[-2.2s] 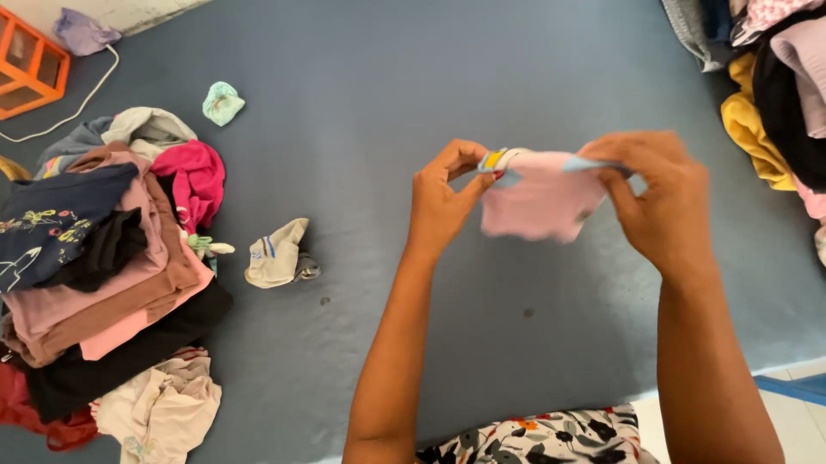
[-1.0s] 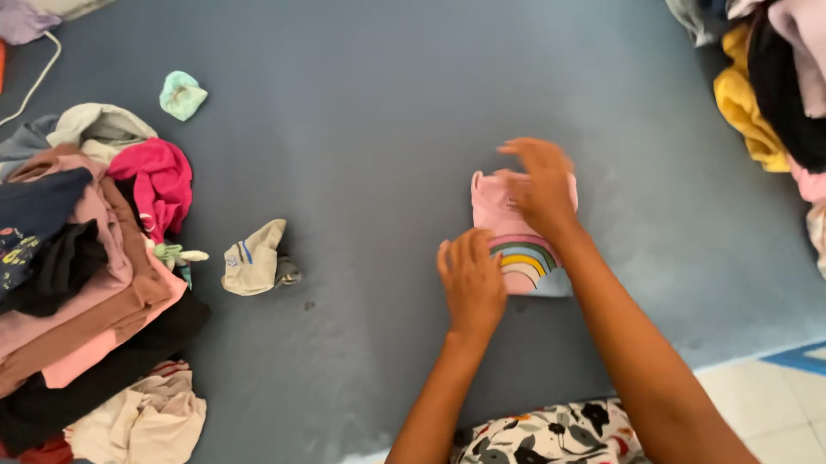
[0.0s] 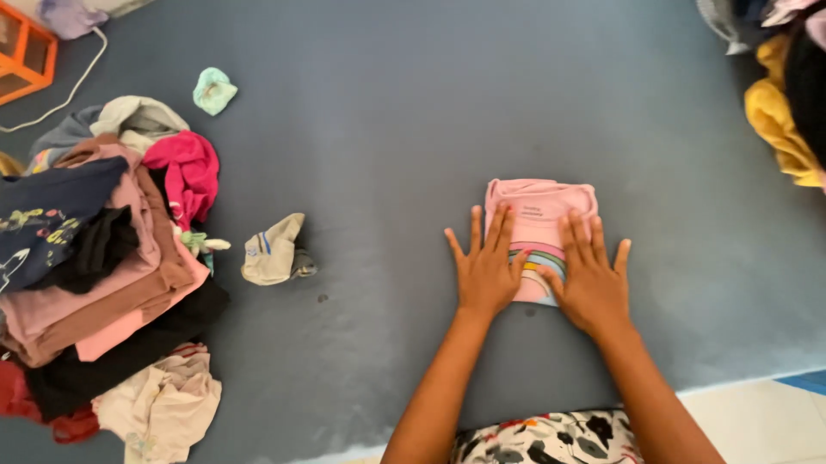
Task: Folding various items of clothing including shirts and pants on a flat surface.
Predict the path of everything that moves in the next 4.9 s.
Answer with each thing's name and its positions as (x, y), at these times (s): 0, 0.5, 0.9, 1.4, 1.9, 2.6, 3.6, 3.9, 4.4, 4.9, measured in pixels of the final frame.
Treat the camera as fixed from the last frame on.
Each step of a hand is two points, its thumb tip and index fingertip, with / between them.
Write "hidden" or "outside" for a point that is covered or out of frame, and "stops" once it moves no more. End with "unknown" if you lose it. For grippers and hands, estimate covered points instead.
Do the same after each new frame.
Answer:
pink rainbow shirt: (541, 241) (538, 253) (549, 203) (531, 239) (534, 235) (534, 183) (528, 187) (533, 191) (536, 295) (525, 265)
left hand: (525, 258)/(514, 214) (486, 247)/(478, 212) (504, 189)/(517, 174) (471, 281)/(496, 265) (491, 222)/(493, 229) (558, 228)/(530, 188) (499, 252)/(502, 227) (477, 268)/(495, 261) (514, 381)/(506, 373) (510, 240)/(477, 209)
right hand: (537, 271)/(564, 224) (584, 250)/(602, 207) (591, 209)/(586, 185) (569, 306)/(565, 274) (586, 219)/(586, 235) (517, 114)/(537, 76) (537, 103)/(540, 84) (596, 280)/(552, 251) (594, 384)/(584, 384) (555, 232)/(568, 201)

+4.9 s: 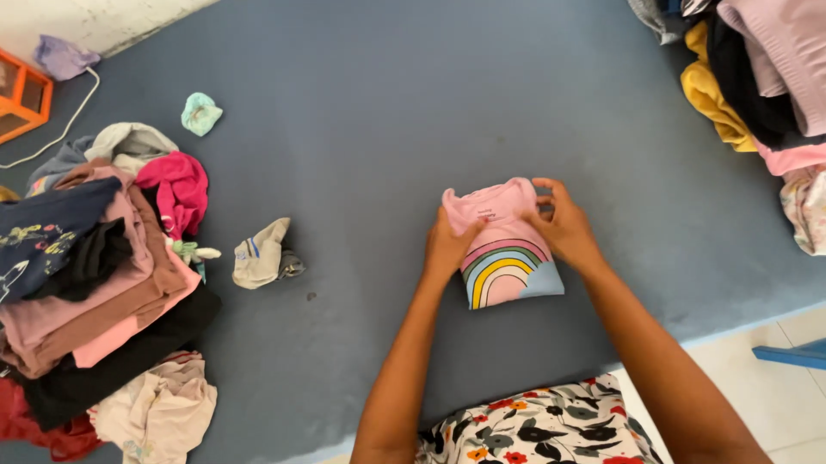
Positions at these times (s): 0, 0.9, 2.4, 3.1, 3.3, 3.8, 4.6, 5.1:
navy printed T-shirt: (47, 232) (47, 232) (47, 232) (46, 192) (17, 184) (467, 290) (431, 226) (446, 254)
left hand: (484, 220)/(454, 195) (472, 270)/(439, 238) (501, 303)/(505, 295) (41, 231)/(40, 223) outside (441, 235)/(418, 232) (338, 125)/(301, 102) (405, 301)/(388, 295)
right hand: (529, 211)/(539, 182) (529, 254)/(552, 208) unknown

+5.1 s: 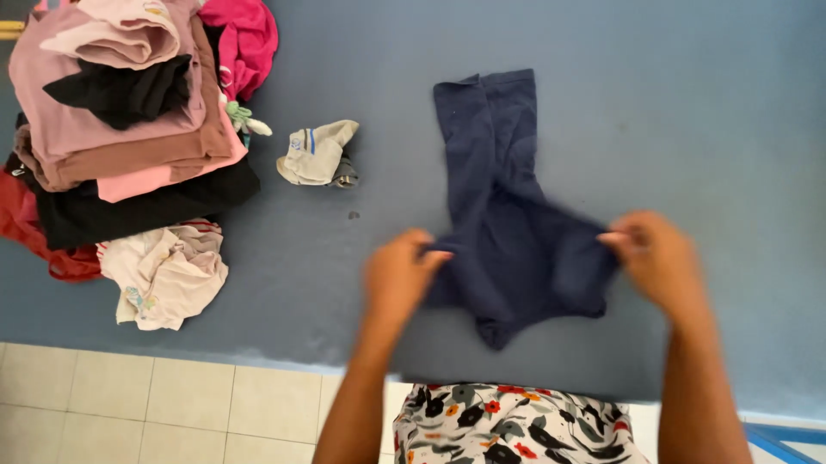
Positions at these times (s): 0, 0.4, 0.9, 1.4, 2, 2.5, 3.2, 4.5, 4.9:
navy printed T-shirt: (506, 219) (530, 201) (533, 198) (602, 285) (565, 265) (567, 268) (562, 264) (550, 237) (573, 245)
left hand: (447, 255)/(431, 242) (438, 287)/(422, 274) (486, 305)/(487, 293) (477, 308)/(471, 295) (474, 253)/(493, 246) (516, 257)/(515, 228) (514, 256)/(522, 228) (447, 219)/(472, 219) (564, 279)/(537, 253)
right hand: (605, 238)/(619, 230) (675, 275)/(695, 269) (573, 306)/(576, 302) (781, 418)/(772, 413) (605, 274)/(614, 241) (580, 244)/(579, 226) (581, 254)/(567, 245) (611, 263)/(601, 245) (631, 236)/(619, 255)

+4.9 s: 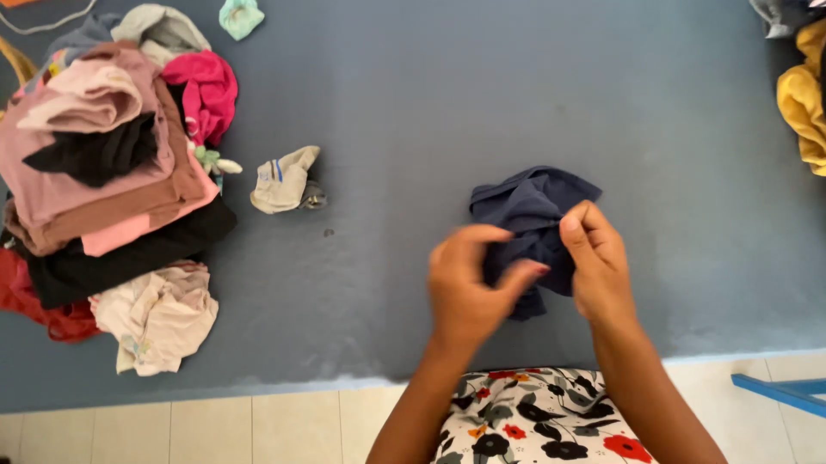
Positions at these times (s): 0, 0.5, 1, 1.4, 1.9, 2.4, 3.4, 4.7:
navy printed T-shirt: (533, 232) (539, 251) (528, 266) (520, 265) (528, 258) (518, 271) (525, 236) (531, 248)
left hand: (520, 257)/(492, 237) (526, 280)/(504, 229) (507, 267)/(500, 233) (486, 262)/(489, 236) (507, 261)/(507, 232) (509, 277)/(506, 235) (543, 267)/(523, 264) (429, 244)/(432, 239)
right hand: (582, 214)/(576, 234) (628, 208)/(614, 226) (588, 235)/(572, 239) (567, 216)/(568, 208) (627, 226)/(620, 235) (558, 259)/(565, 243) (551, 262)/(566, 254) (645, 219)/(651, 226)

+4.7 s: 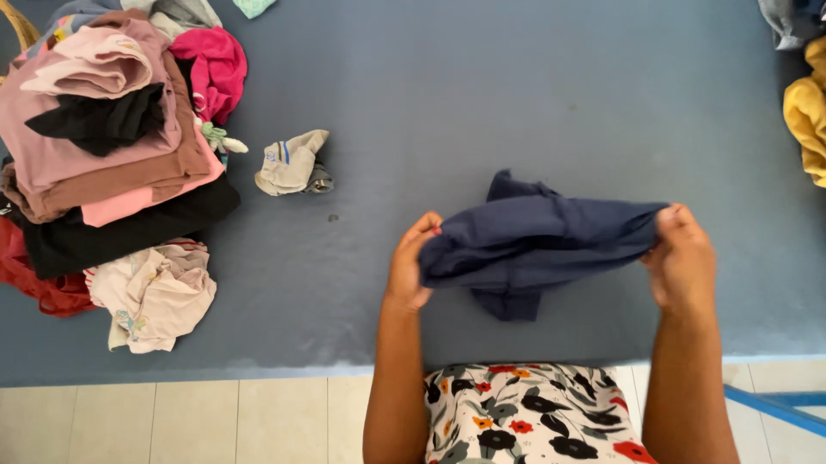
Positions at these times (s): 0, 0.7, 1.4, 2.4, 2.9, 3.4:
navy printed T-shirt: (536, 242) (564, 229) (540, 240) (571, 250) (541, 152) outside
left hand: (432, 234)/(436, 228) (473, 285)/(480, 267) (493, 228)/(479, 258) (421, 217)/(447, 197) (340, 138)/(357, 109) (336, 8)/outside
right hand: (651, 218)/(657, 226) (657, 162)/(644, 167) (644, 200)/(661, 187) (700, 218)/(737, 157) outside/(824, 110) (820, 67)/(799, 73)

